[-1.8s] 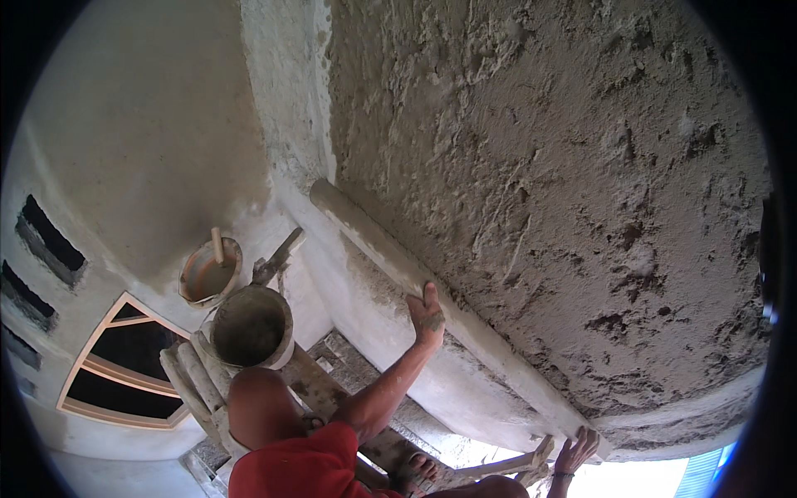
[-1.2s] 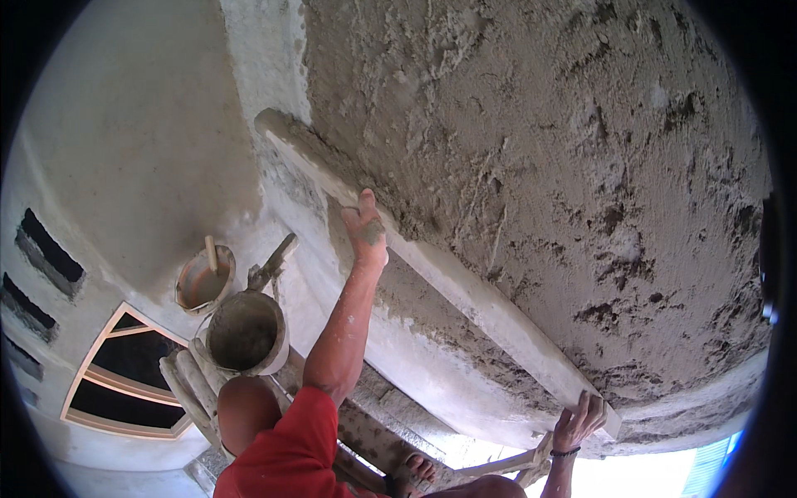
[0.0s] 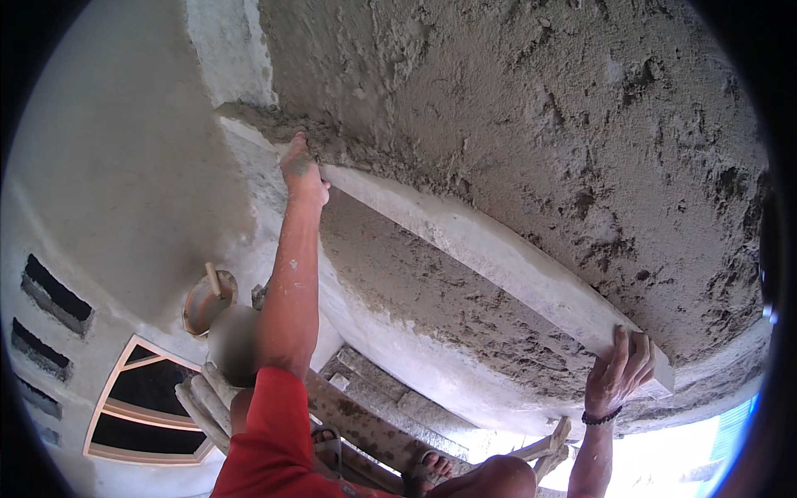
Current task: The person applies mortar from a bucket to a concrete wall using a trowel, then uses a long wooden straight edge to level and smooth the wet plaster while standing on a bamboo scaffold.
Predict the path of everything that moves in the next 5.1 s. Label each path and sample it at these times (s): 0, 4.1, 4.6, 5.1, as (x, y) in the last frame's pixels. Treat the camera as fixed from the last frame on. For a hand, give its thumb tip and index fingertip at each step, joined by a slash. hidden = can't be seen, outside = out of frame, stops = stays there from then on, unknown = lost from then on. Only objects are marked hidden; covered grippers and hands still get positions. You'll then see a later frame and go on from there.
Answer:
long wooden straight edge: (467, 239) (328, 193) (350, 156) (445, 255)
left hand: (299, 133)/(308, 135) (244, 344)/(251, 346) (236, 322)/(253, 310) (283, 225)/(309, 224)

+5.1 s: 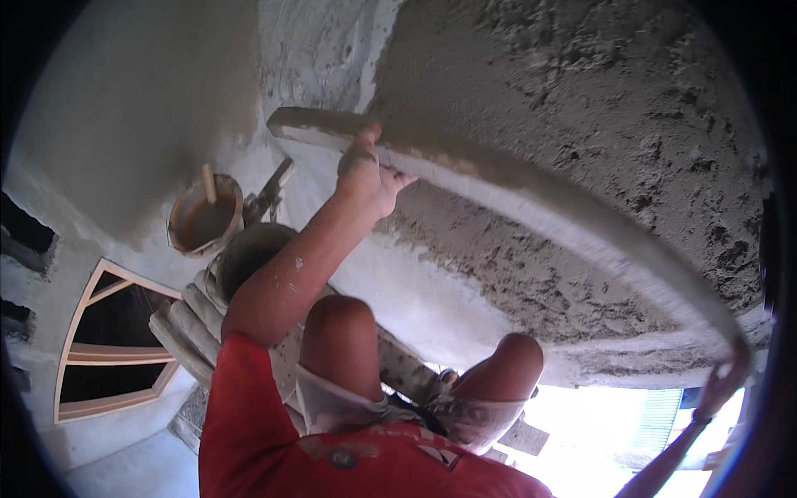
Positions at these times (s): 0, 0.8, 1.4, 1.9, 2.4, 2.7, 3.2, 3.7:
long wooden straight edge: (536, 199) (521, 200) (590, 111) (577, 130) (653, 75) (603, 109) (700, 74) (722, 97)
left hand: (372, 128)/(384, 134) (460, 109)/(444, 120) outside (528, 5)/(506, 9) unknown

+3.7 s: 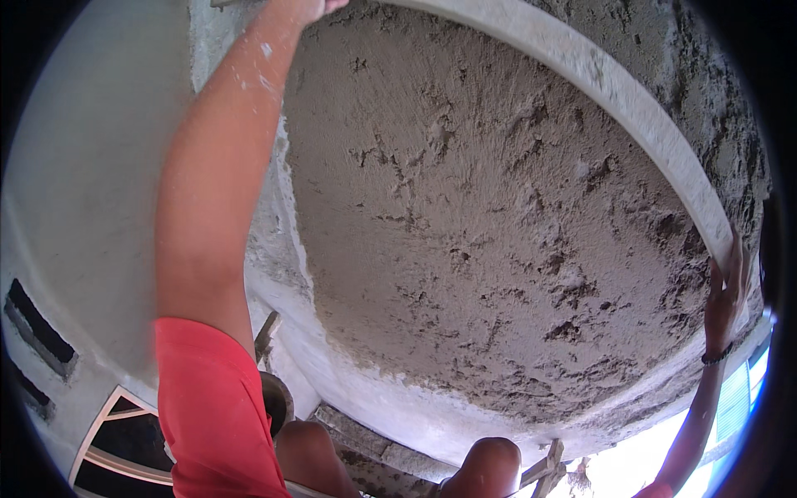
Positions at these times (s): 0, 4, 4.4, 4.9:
long wooden straight edge: (585, 68) (484, 282) (524, 261) (522, 175)
left hand: outside (320, 283)/(344, 278) (396, 205)/(389, 220) (435, 70)/(399, 101)

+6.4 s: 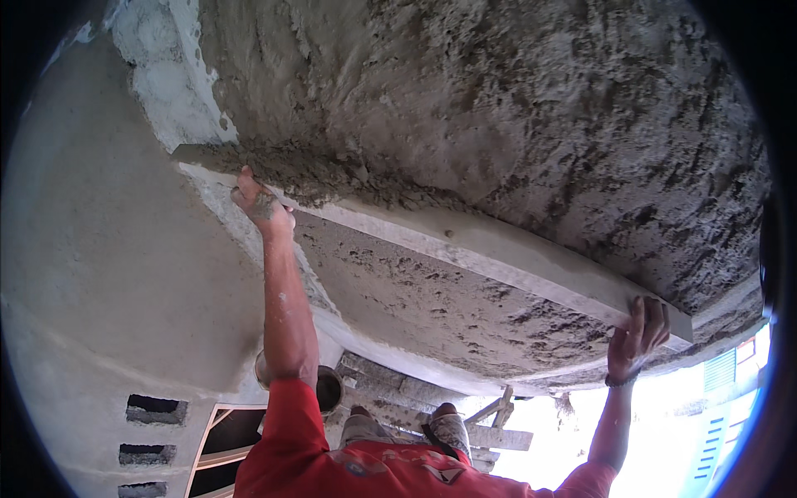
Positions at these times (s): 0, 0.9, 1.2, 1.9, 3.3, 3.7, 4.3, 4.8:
long wooden straight edge: (448, 239) (451, 212) (467, 160) (485, 234) (374, 382) (320, 373) (304, 376) (379, 353)
left hand: (244, 173)/(256, 172) (261, 148)/(265, 157) (212, 95)/(226, 105) (236, 161)/(244, 174) (326, 391)/(333, 381) (311, 405)/(321, 386) (311, 377)/(310, 367) (319, 386)/(322, 393)
right hand: (633, 317)/(640, 298) (662, 319)/(675, 300) (678, 281)/(693, 258) (699, 328)/(712, 304) (520, 384)/(411, 377) (286, 387)/(282, 380) (275, 377)/(270, 369) (273, 396)/(252, 377)

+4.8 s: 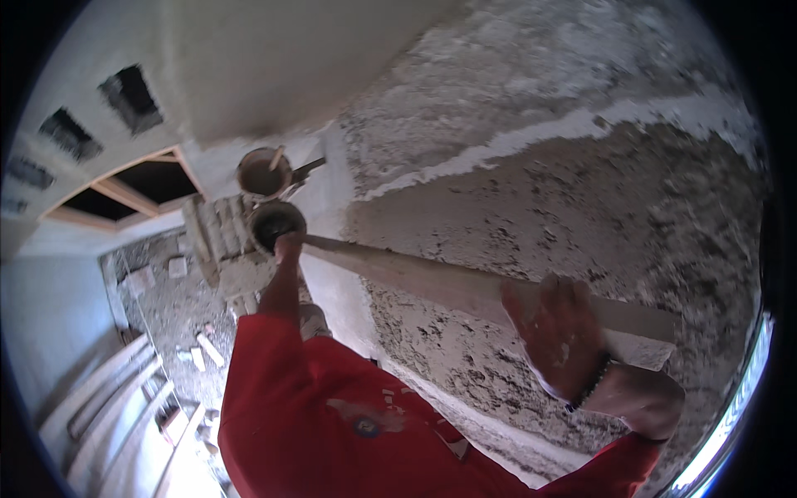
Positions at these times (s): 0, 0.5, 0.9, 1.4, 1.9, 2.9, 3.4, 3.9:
long wooden straight edge: (442, 286) (475, 338) (485, 325) (532, 306) (646, 284) (692, 304) (671, 301) (539, 311)
left hand: (290, 231)/(282, 237) (344, 242)/(347, 246) (426, 231)/(421, 230) (538, 253)/(530, 242) (695, 242)/(679, 218) (743, 247)/(730, 238) (717, 234)/(699, 213) (529, 219)/(519, 211)
right hand: (531, 320)/(518, 290) (580, 418)/(581, 390) (542, 433)/(554, 419) (532, 428)/(547, 427) (560, 425)/(579, 427) (599, 441)/(615, 444) (597, 440)/(614, 440) (541, 428)/(556, 422)

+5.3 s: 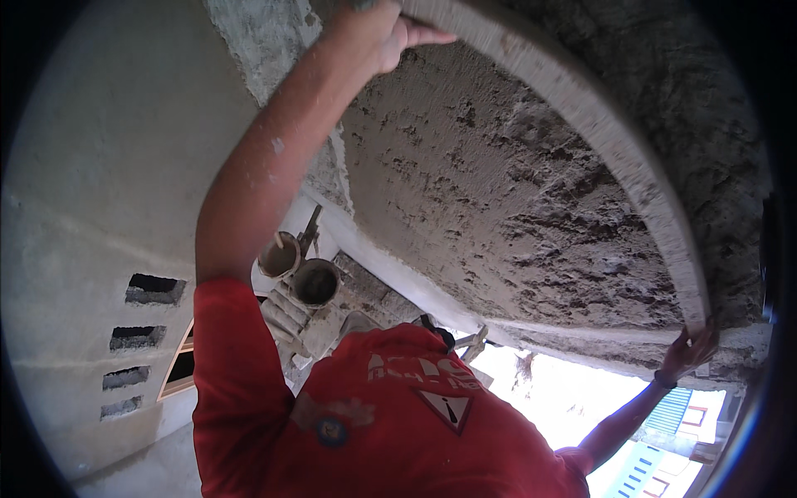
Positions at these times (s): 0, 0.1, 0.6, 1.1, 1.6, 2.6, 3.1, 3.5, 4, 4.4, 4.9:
long wooden straight edge: (579, 106) (555, 137) (477, 207) (437, 237) (429, 271) (435, 296) (420, 278) (413, 270) (422, 272) (427, 272) (438, 284)
left hand: outside (411, 18)/(408, 27) (398, 151)/(405, 153) (391, 218)/(393, 207) (392, 242)/(390, 236) (405, 269)/(407, 271) (385, 250)/(389, 254) (371, 235)/(376, 238) (387, 243)/(389, 243) (384, 237)/(387, 233) (379, 235)/(381, 229)
right hand: (693, 321)/(713, 316) (675, 324)/(694, 318) (619, 338)/(628, 328) (537, 328)/(546, 325) (502, 328)/(500, 318) (495, 337)/(498, 337) (483, 322)/(486, 321) (477, 315)/(478, 312) (497, 328)/(501, 326) (491, 328)/(496, 325) (480, 326)/(498, 331)

